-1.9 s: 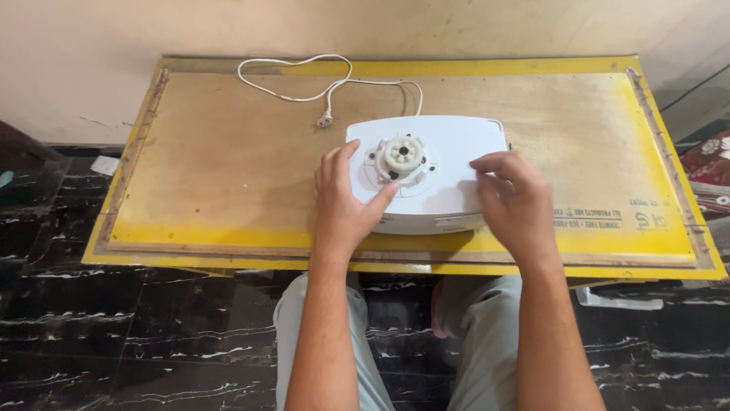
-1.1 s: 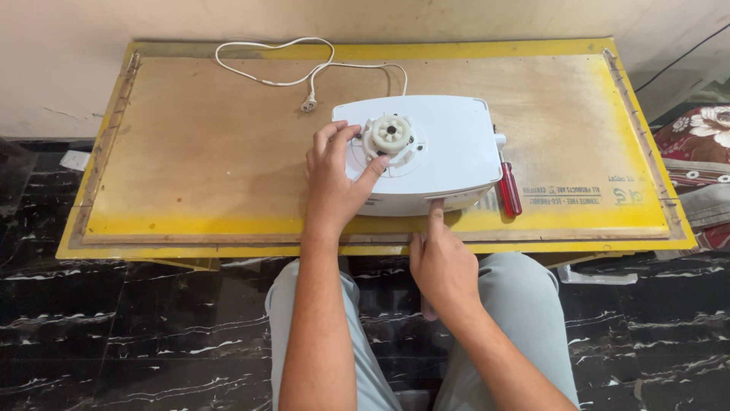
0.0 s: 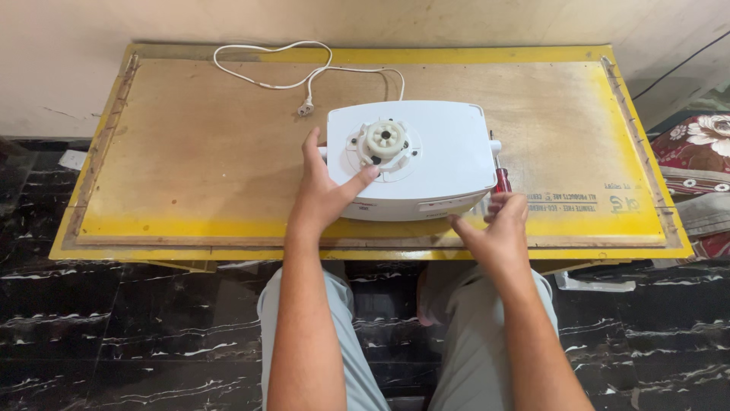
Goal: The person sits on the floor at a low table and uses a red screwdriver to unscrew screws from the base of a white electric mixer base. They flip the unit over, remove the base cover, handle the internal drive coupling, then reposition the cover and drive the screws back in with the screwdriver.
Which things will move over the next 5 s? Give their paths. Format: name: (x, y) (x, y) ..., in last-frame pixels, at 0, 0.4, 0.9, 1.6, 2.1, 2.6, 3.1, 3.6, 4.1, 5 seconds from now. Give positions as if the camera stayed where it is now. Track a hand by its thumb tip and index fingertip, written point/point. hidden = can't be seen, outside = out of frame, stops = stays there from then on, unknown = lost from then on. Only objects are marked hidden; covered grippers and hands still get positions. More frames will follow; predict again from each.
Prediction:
white electric mixer base: (411, 158) (412, 157) (415, 158) (422, 177) (416, 179) (413, 184) (420, 180) (413, 177) (417, 158) (418, 152)
left hand: (373, 173)/(315, 131) (360, 223)/(329, 161) (377, 210)/(330, 155) (380, 217)/(340, 166) (376, 213)/(332, 159) (371, 220)/(328, 166) (354, 173)/(335, 167) (350, 161)/(338, 166) (367, 154)/(316, 124) (383, 199)/(358, 121)
right hand: (452, 217)/(499, 196) (451, 212)/(461, 167) (451, 203)/(472, 148) (473, 185)/(489, 145) (483, 179)/(485, 158) (476, 213)/(478, 155) (481, 190)/(479, 169) (478, 177)/(472, 176) (487, 155)/(478, 167) (485, 147)/(471, 156)

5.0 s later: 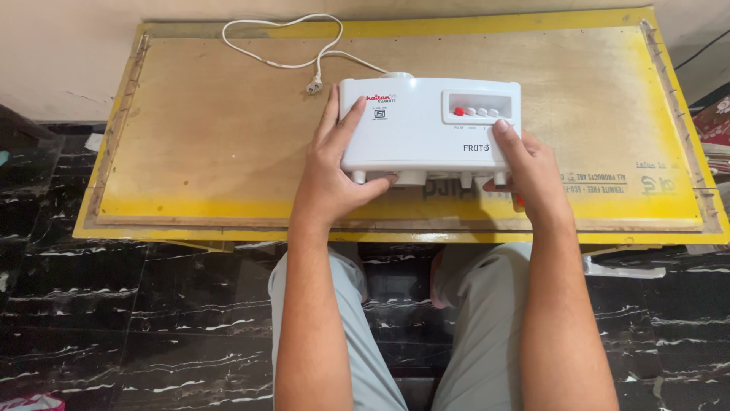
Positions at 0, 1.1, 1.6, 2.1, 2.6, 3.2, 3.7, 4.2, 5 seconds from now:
white electric mixer base: (430, 130) (430, 116) (432, 121) (429, 153) (424, 155) stops
left hand: (393, 180)/(366, 97) (404, 172)/(340, 89) (401, 160)/(344, 100) (404, 177)/(355, 125) (404, 177)/(333, 96) (391, 150)/(344, 107) (391, 147)/(348, 107) stops
right hand: (503, 124)/(488, 134) (497, 130)/(497, 121) (491, 135)/(491, 125) (502, 131)/(499, 150) (500, 128)/(503, 130) (500, 125)/(503, 125) stops

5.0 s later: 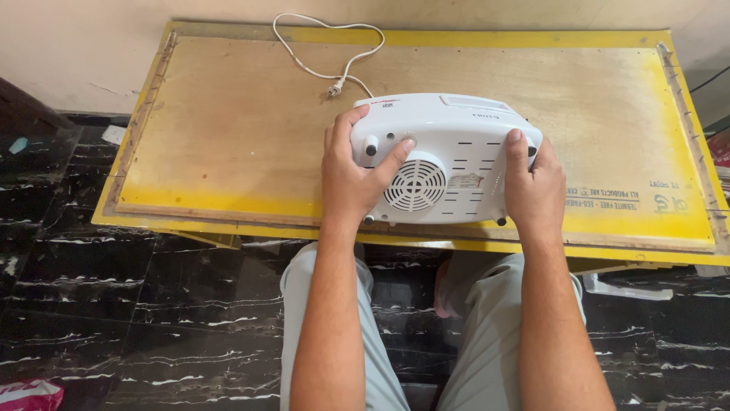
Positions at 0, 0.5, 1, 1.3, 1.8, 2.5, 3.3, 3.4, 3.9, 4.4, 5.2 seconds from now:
red-handled screwdriver: hidden hidden hidden hidden hidden hidden (540, 195) (540, 195) (540, 195) (535, 173) (626, 130)
left hand: (409, 146)/(367, 109) (410, 147)/(367, 110) (408, 144)/(368, 110) (397, 141)/(361, 103) (382, 137)/(358, 109) (384, 139)/(369, 129) (378, 143)/(353, 141) (380, 144)/(353, 142) (383, 143)/(353, 147) (380, 141)/(352, 142) (382, 144)/(377, 112)
right hand: (516, 132)/(517, 134) (516, 132)/(517, 135) (514, 132)/(517, 135) (506, 136)/(514, 144) (505, 140)/(511, 138) (509, 144)/(514, 152) (513, 147)/(506, 155) (514, 149)/(509, 155) (556, 139)/(525, 152) (526, 192)/(535, 200) (606, 120)/(627, 129)

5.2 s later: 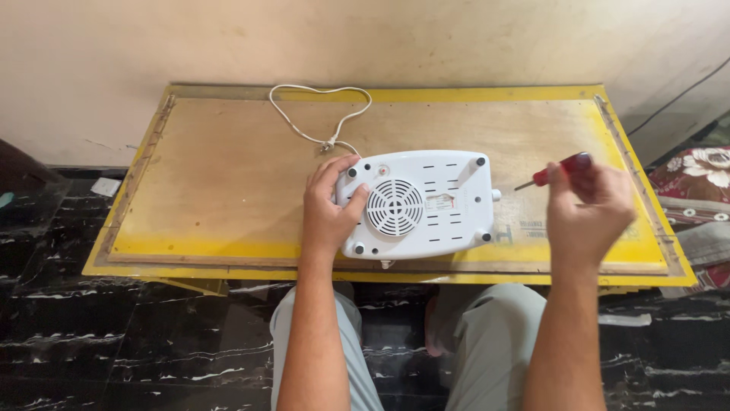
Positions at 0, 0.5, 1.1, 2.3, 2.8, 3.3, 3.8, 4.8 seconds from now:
red-handled screwdriver: (555, 172) (393, 120) (360, 144) (343, 164) (337, 166) (333, 167) (320, 169) (329, 172)
right hand: (553, 162)/(571, 169) (455, 127)/(492, 91) (415, 150)/(438, 115) (371, 170)/(398, 155) (370, 174)/(390, 146) (378, 172)/(397, 157) (385, 172)/(387, 149) (380, 166)/(393, 160)

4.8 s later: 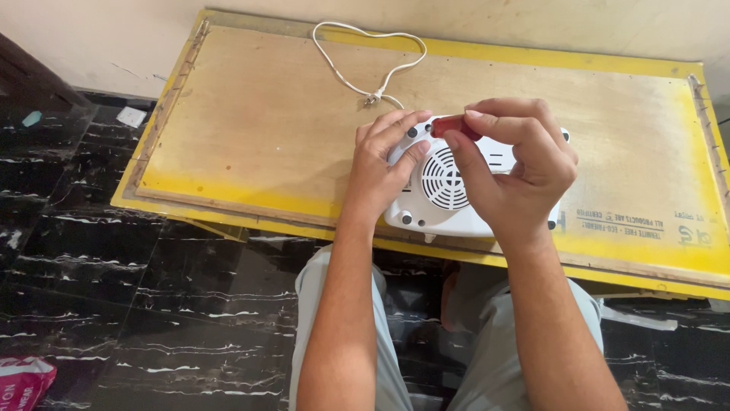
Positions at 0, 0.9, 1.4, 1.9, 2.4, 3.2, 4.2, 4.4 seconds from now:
right hand: (450, 128)/(471, 123) (454, 132)/(478, 112) (468, 134)/(460, 110) (449, 137)/(473, 113) (470, 129)/(461, 113) (466, 135)/(462, 119) (471, 133)/(472, 113) (476, 133)/(469, 123)

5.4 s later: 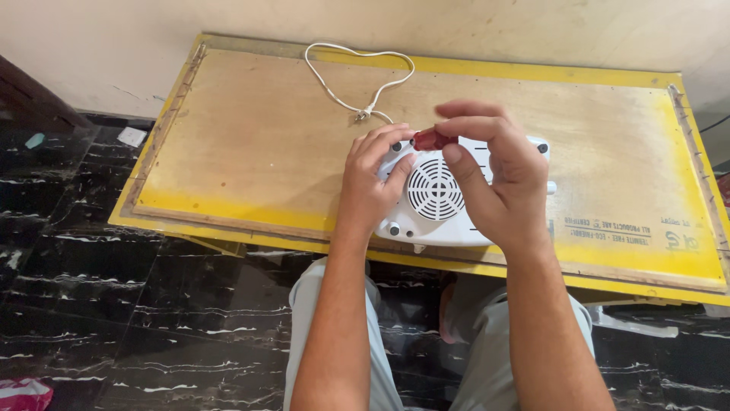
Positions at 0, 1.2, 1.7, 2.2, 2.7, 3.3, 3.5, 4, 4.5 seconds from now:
left hand: (413, 158)/(411, 133) (416, 147)/(413, 133) (415, 150)/(410, 141) (415, 150)/(412, 133) (416, 154)/(419, 134) (422, 145)/(419, 127) (424, 149)/(425, 127) (422, 145)/(413, 133) (427, 147)/(418, 129)
right hand: (443, 152)/(446, 129) (454, 147)/(451, 118) (415, 164)/(446, 122) (444, 142)/(435, 115) (429, 145)/(458, 108) (457, 138)/(435, 127) (456, 139)/(431, 125) (458, 154)/(454, 130) (457, 136)/(456, 122)

